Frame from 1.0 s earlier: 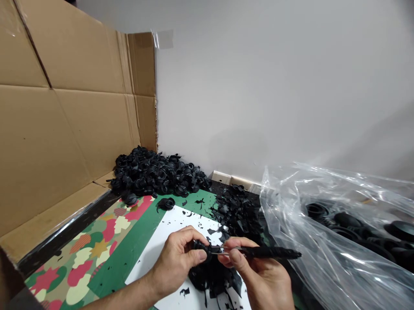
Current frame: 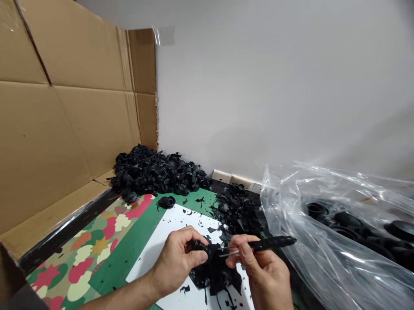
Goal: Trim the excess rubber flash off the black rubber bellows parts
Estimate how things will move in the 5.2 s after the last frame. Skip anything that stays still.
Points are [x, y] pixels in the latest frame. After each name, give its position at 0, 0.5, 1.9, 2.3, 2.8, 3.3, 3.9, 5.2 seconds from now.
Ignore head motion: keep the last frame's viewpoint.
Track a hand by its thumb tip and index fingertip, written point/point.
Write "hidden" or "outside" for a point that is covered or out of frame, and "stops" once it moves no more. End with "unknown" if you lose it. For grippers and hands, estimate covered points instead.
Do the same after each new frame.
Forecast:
black-handled trimming tool: [260, 245] [241, 259] [263, 243] [242, 247] [229, 245] [345, 271] [265, 240] [266, 243]
black rubber bellows part: hidden hidden hidden hidden hidden [221, 266] [209, 241] [206, 244]
left hand: [206, 257]/[209, 249] [200, 255]/[205, 245] [203, 261]/[208, 252] [200, 256]/[205, 241] [209, 266]/[214, 249] [215, 256]/[224, 262] [212, 237]/[207, 235] [211, 256]/[208, 241]
right hand: [242, 239]/[238, 241] [240, 258]/[224, 270] [248, 240]/[238, 249] [232, 243]/[226, 250] [212, 248]/[217, 258] [304, 249]/[288, 243] [246, 237]/[237, 242] [250, 243]/[240, 239]

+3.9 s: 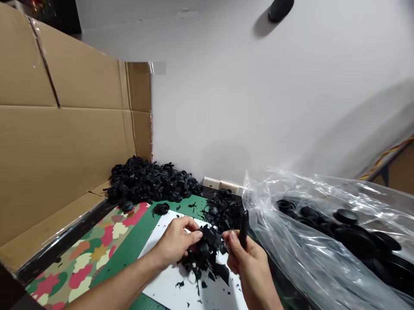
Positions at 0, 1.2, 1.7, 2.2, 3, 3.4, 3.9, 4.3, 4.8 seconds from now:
black-handled trimming tool: [244, 232] [246, 236] [242, 247] hidden hidden [215, 249] [215, 231] [234, 233] [223, 238]
black rubber bellows part: [201, 239] [199, 243] [199, 244] [197, 246] [197, 242] [195, 249] [198, 247] [192, 233] [186, 231]
left hand: [203, 235]/[199, 234] [202, 252]/[200, 240] [203, 255]/[201, 240] [205, 256]/[200, 245] [206, 246]/[197, 236] [205, 256]/[207, 241] [201, 251]/[207, 258] [199, 242]/[198, 226] [188, 215]/[185, 231]
right hand: [229, 229]/[224, 237] [233, 235]/[227, 236] [219, 238]/[219, 241] unknown

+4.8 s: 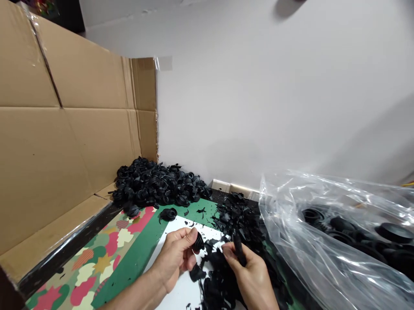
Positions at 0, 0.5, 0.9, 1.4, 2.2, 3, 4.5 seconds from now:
black-handled trimming tool: [239, 251] [230, 259] [228, 251] [269, 243] [227, 264] [263, 251] [231, 274]
black rubber bellows part: [197, 243] [205, 250] [205, 258] [206, 260] [205, 262] [213, 258] [194, 231]
left hand: [200, 225]/[196, 242] [212, 243]/[209, 248] [212, 264]/[206, 270] [224, 285]/[217, 264] [215, 270]/[209, 265] [222, 270]/[212, 247] [195, 223]/[198, 227]
right hand: [225, 247]/[225, 252] [211, 250]/[207, 251] [215, 253]/[218, 264] [251, 238]/[249, 243] [214, 256]/[215, 270] [244, 240]/[243, 249] [222, 255]/[219, 272]

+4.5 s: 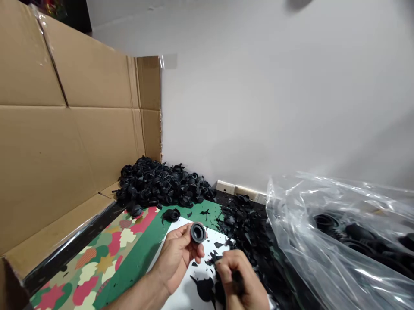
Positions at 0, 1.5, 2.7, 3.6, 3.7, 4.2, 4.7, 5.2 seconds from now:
black-handled trimming tool: [237, 280] [265, 258] [263, 275] [267, 274] [267, 274] [262, 275] [268, 277] [266, 274]
black rubber bellows part: [198, 232] [210, 249] [215, 254] [217, 257] stops
left hand: [200, 225]/[202, 229] [211, 241]/[214, 242] [214, 245]/[216, 243] [217, 248]/[221, 249] [217, 246]/[221, 250] [216, 247]/[222, 255] stops
right hand: [228, 259]/[224, 276] [251, 245]/[242, 249] [228, 262]/[227, 257] [231, 258]/[231, 259] [231, 258]/[231, 259] [227, 261]/[226, 261] [231, 260]/[229, 259] [231, 260]/[229, 265]

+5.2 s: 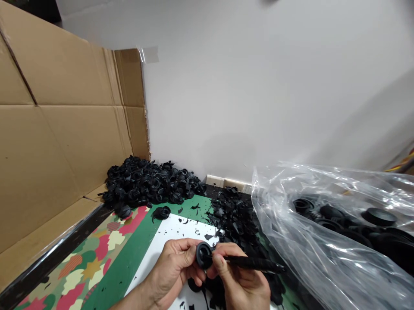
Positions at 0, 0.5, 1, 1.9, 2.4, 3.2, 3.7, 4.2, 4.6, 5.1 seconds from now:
black-handled trimming tool: [248, 263] [246, 263] [250, 261] [246, 260] [252, 265] [249, 267] [254, 269] [250, 267] [257, 269] [260, 264]
left hand: [203, 243]/[210, 249] [204, 244]/[210, 251] [204, 244]/[210, 249] [204, 246]/[208, 247] [201, 244]/[204, 242] [202, 246]/[208, 248] [203, 246]/[210, 250] [203, 246]/[209, 250] [203, 245]/[209, 248] [201, 244]/[205, 245]
right hand: [217, 254]/[215, 259] [214, 254]/[213, 257] [218, 252]/[216, 254] [215, 255]/[214, 260] [219, 258]/[219, 255] [215, 260]/[213, 260] [218, 256]/[216, 256] [215, 259]/[213, 260] [221, 256]/[219, 257] [226, 256]/[225, 259]

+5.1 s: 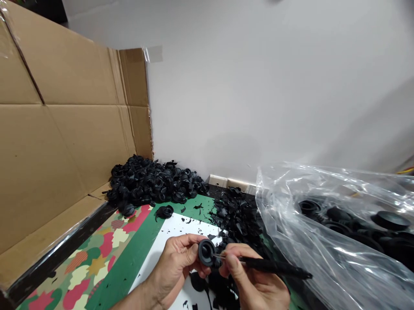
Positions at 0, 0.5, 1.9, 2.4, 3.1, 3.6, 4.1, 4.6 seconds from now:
black-handled trimming tool: [265, 265] [263, 271] [262, 248] [235, 253] [238, 254] [241, 254] [238, 256] [242, 251]
black rubber bellows part: [207, 252] [210, 253] [209, 254] [208, 257] [211, 257] [213, 259] [215, 260] [220, 260]
left hand: [205, 243]/[208, 244] [207, 246]/[209, 244] [207, 246]/[210, 243] [207, 243]/[212, 243] [210, 249]/[203, 251] [201, 251]/[212, 260] [207, 253]/[210, 269] [208, 253]/[215, 264]
right hand: [230, 255]/[229, 258] [226, 260]/[225, 257] [242, 241]/[235, 243] [215, 247]/[208, 255] [218, 249]/[213, 244] [222, 249]/[215, 246] [218, 251]/[213, 249] [220, 248]/[215, 246]

